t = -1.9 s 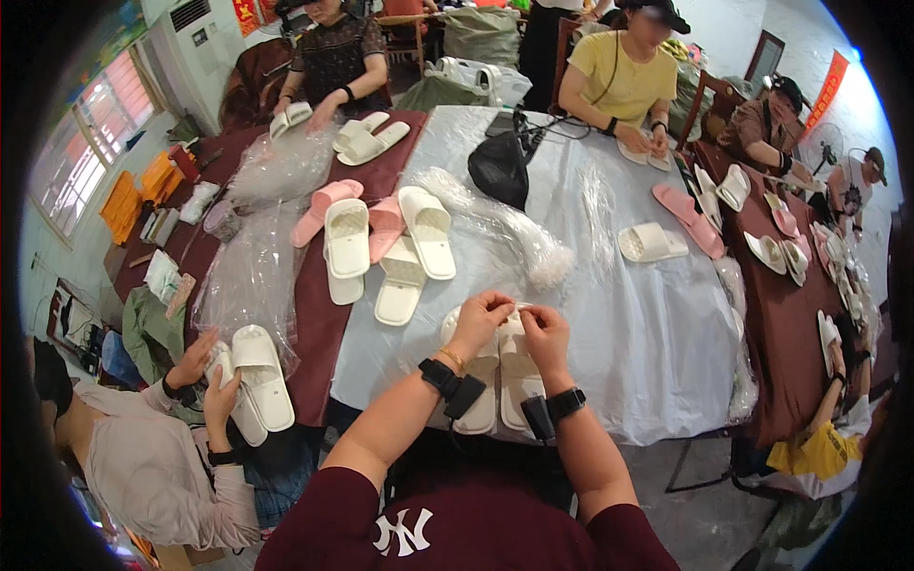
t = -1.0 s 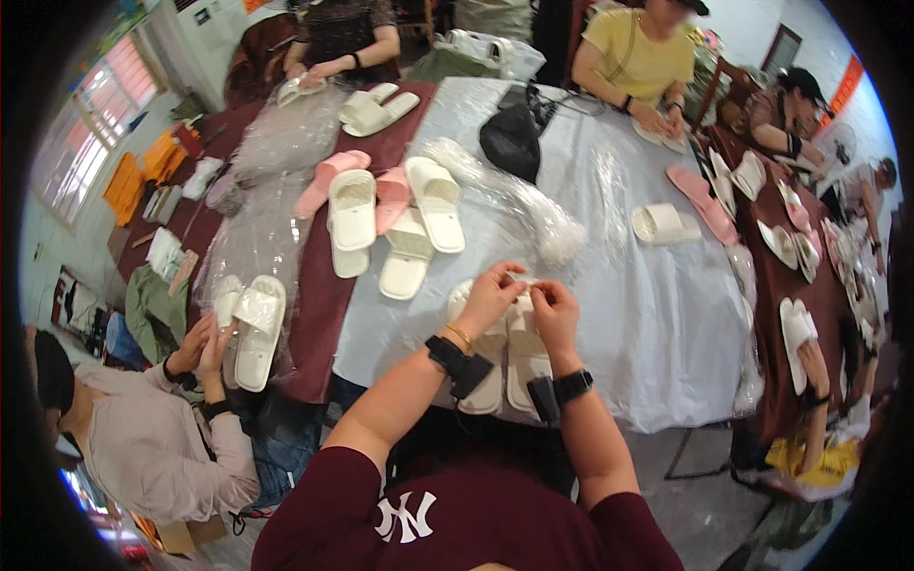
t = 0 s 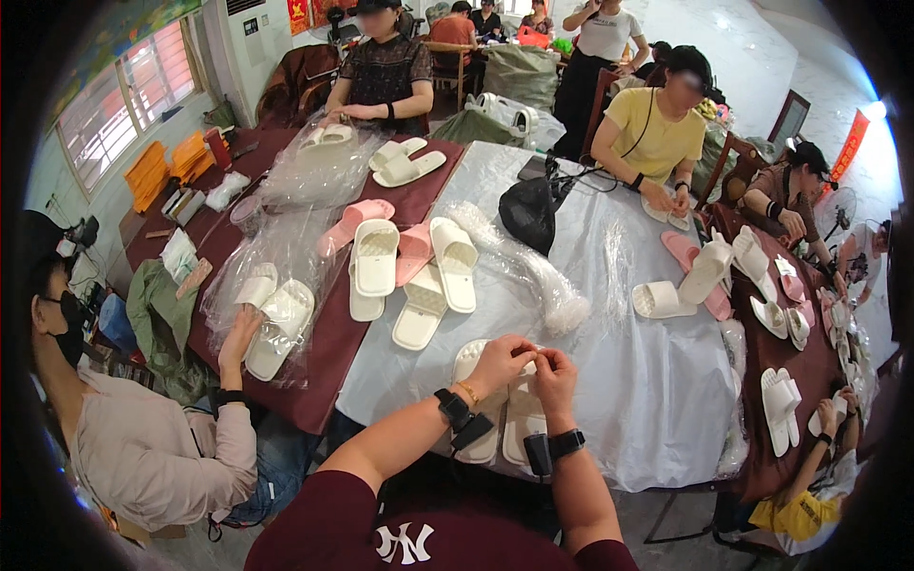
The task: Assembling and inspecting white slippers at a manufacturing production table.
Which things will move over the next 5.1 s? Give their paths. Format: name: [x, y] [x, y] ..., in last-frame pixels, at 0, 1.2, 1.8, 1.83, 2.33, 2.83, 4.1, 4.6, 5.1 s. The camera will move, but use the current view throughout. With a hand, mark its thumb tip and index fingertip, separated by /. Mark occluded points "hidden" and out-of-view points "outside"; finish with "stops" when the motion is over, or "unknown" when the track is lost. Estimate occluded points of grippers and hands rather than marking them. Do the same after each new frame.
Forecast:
white slipper: [477, 403] [477, 403] [477, 403] [477, 403] [460, 372] [456, 364] [360, 281] stops
white slipper: [524, 411] [524, 411] [524, 411] [524, 411] [514, 397] [500, 391] [409, 320] stops
white slipper: [774, 413] [774, 413] [774, 413] [774, 413] [774, 413] [774, 413] [785, 369] [759, 377] [512, 395]
white slipper: [788, 405] [788, 405] [788, 405] [788, 405] [788, 405] [788, 405] [783, 393] [701, 395] [565, 388]
thin clear plastic tie: [537, 353] [550, 345] [542, 386] [541, 390] [527, 396] [505, 393] hidden hidden hidden
left hand: [532, 353]/[532, 350] [542, 352]/[540, 351] [515, 401]/[502, 386] [512, 412]/[498, 397] [497, 386]/[484, 391] [482, 376]/[467, 382] unknown
right hand: [539, 354]/[537, 354] [546, 356]/[546, 357] [563, 369]/[570, 361] [564, 373]/[572, 365] [560, 399]/[556, 394] [534, 405]/[530, 401] [789, 390]/[793, 381] [768, 404]/[773, 383] [533, 409]/[543, 370]

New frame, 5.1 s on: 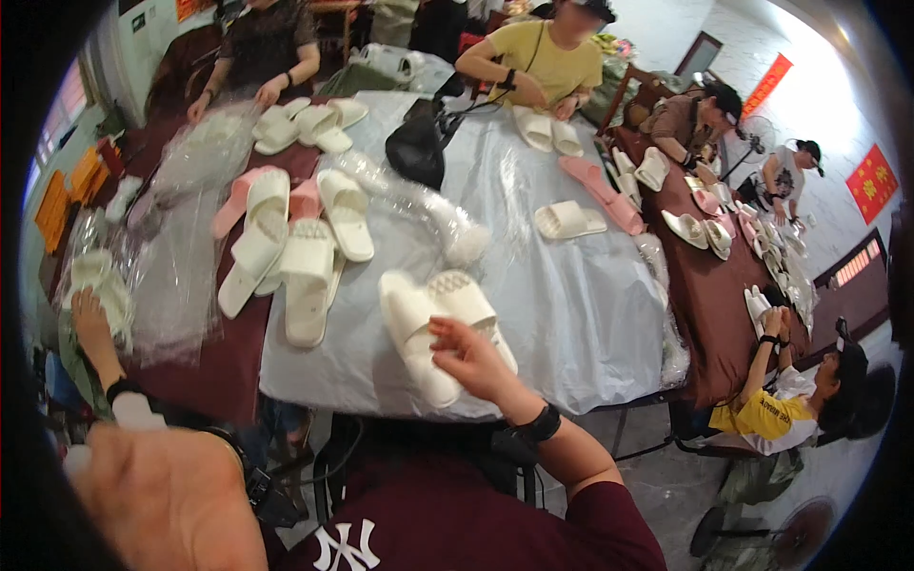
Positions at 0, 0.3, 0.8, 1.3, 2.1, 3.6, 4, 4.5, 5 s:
white slipper: [417, 337] [383, 351] [385, 345] [398, 345] [408, 351] stops
white slipper: [473, 321] [461, 335] [460, 332] [449, 347] [461, 350] stops
thin clear plastic tie: hidden hidden hidden hidden [474, 268] [544, 311] [591, 323] [517, 349] [502, 364]
right hand: [448, 351]/[450, 308] [670, 232]/[764, 237] [488, 330]/[499, 295] [485, 327]/[484, 308] [480, 269]/[478, 271] [605, 358]/[600, 359] [676, 378]/[673, 380] [545, 354]/[543, 357] [524, 372]/[516, 369]

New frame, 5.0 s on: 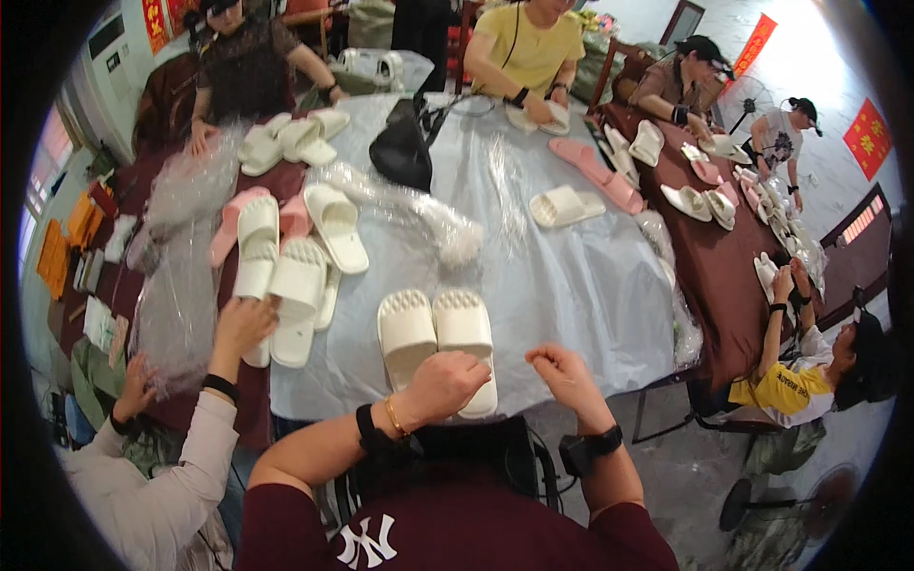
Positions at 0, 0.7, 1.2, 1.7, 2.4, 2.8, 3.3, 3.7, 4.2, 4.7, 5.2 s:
thin clear plastic tie: [510, 361] [453, 405] [454, 421] [452, 422] [476, 417] [478, 419] [431, 378] hidden hidden hidden [448, 343]
left hand: [485, 382]/[481, 378] [430, 390]/[435, 381] [372, 357]/[377, 351] [369, 346]/[373, 340] [360, 340]/[364, 335] [363, 347]/[366, 341] [373, 336]/[374, 330] [409, 300]/[392, 307] [398, 298]/[394, 299] [380, 290]/[378, 291] [449, 284]/[445, 281]
right hand: [532, 366]/[525, 364] [472, 425]/[475, 438] [483, 452]/[488, 460] [480, 438]/[487, 444] [500, 439]/[505, 445] [508, 443]/[511, 452] [473, 414]/[480, 421] [454, 381]/[461, 383] [447, 363]/[456, 366] [483, 367]/[482, 369] [456, 396]/[454, 392]

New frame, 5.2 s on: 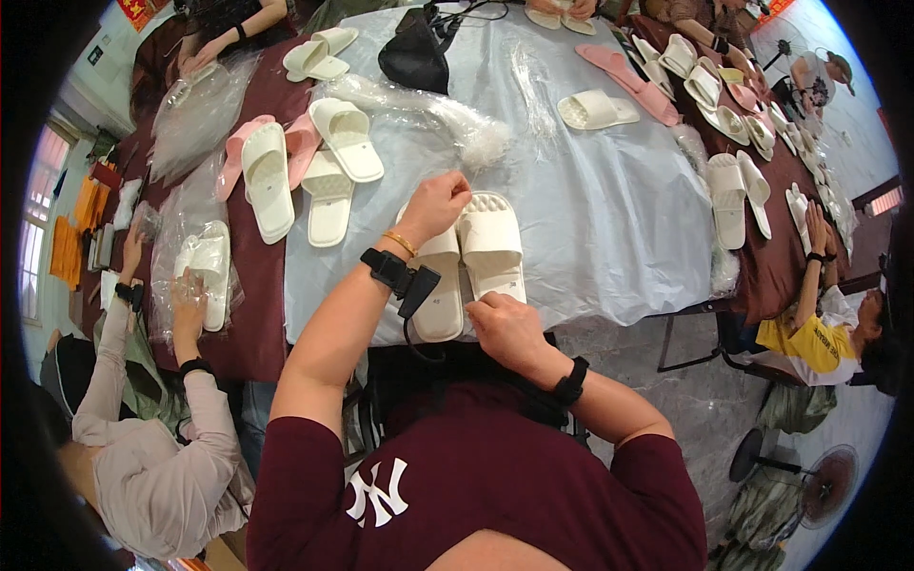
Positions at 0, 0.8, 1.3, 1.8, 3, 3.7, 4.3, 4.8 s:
white slipper: [494, 254] [489, 254] [485, 274] stops
thin clear plastic tie: [468, 257] [479, 220] [473, 207] [459, 196] [463, 192] [465, 195] [462, 207] [466, 202]
left hand: [467, 193]/[463, 190] [476, 213]/[471, 213] [461, 194]/[460, 194] [451, 191]/[451, 190] [455, 194]/[457, 194] [457, 199]/[459, 200] [456, 210]/[455, 208] [464, 210]/[463, 202]
right hand: [479, 315]/[475, 312] [459, 285]/[472, 268] [488, 270]/[488, 253] [470, 196]/[464, 193] [474, 189]/[470, 186] [470, 194]/[466, 195] [465, 207]/[465, 210] [470, 203]/[471, 210]

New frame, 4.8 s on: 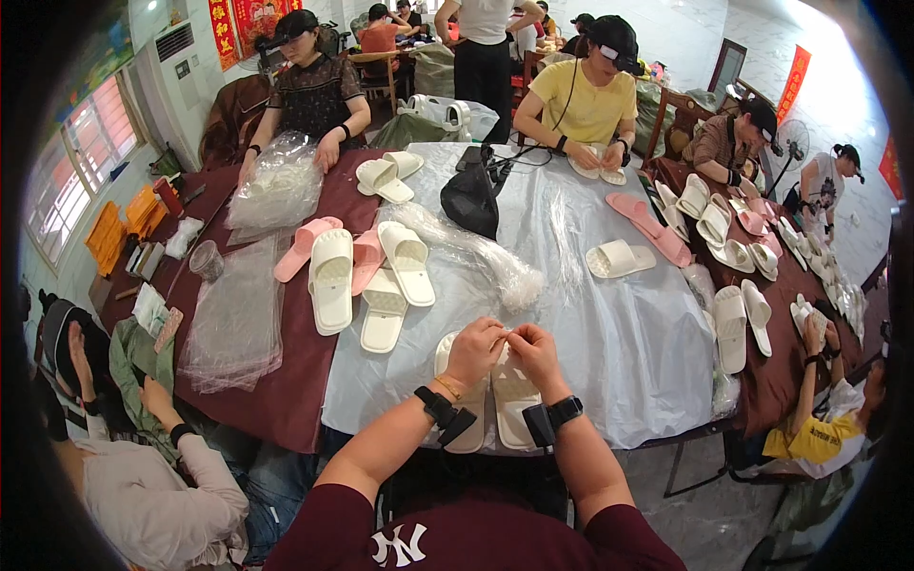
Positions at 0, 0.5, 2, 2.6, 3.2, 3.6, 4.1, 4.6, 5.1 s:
white slipper: [463, 395] [463, 395] [314, 261] [390, 285] stops
white slipper: [516, 395] [516, 395] [368, 278] [390, 298] [357, 295] [360, 314] stops
white slipper: [730, 328] [730, 328] [723, 321] [754, 300] [565, 362] [433, 384] [434, 396] [450, 385] [445, 383]
white slipper: [757, 315] [757, 315] [757, 315] [759, 266] [498, 353] [470, 363] [487, 368] [503, 388] [503, 388]
left hand: [504, 339]/[505, 333] [508, 344]/[501, 337] [353, 287]/[343, 275] [395, 353]/[391, 335] [403, 357]/[400, 335] [404, 362]/[397, 351] [417, 362]/[404, 343] [445, 361]/[434, 340] [514, 336]/[522, 306]
right hand: [510, 334]/[510, 340] [516, 335]/[515, 337] [735, 355]/[744, 358] [762, 333]/[758, 335] [641, 392]/[627, 382] [495, 409]/[495, 406] [510, 360]/[519, 361] [548, 360]/[548, 357] [548, 329]/[552, 331]

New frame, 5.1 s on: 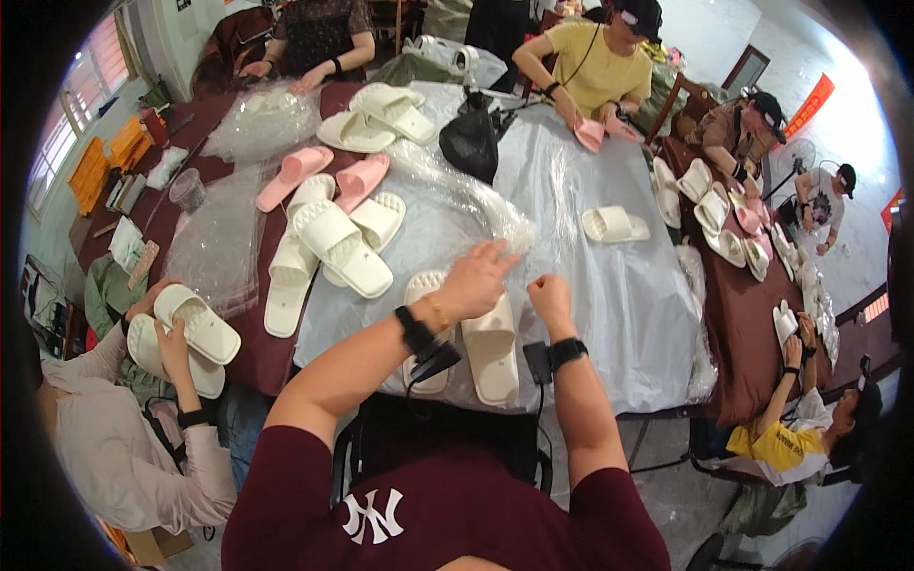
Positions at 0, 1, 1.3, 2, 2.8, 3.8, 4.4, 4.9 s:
thin clear plastic tie: [527, 274] [583, 352] [525, 370] [469, 392] [475, 413] [416, 344] [424, 330] [428, 328]
left hand: [501, 287]/[512, 256] [548, 327]/[545, 312] [540, 353]/[531, 366] [456, 391]/[456, 392] [401, 343]/[403, 343] [398, 292]/[395, 301] [416, 279]/[410, 277] [411, 270]/[407, 269]
right hand: [534, 284]/[538, 287] [625, 388]/[625, 393] [523, 385]/[518, 389] [488, 386]/[479, 398] [492, 448]/[487, 454] [445, 374]/[438, 385] [439, 369]/[433, 377] [444, 371]/[441, 376]

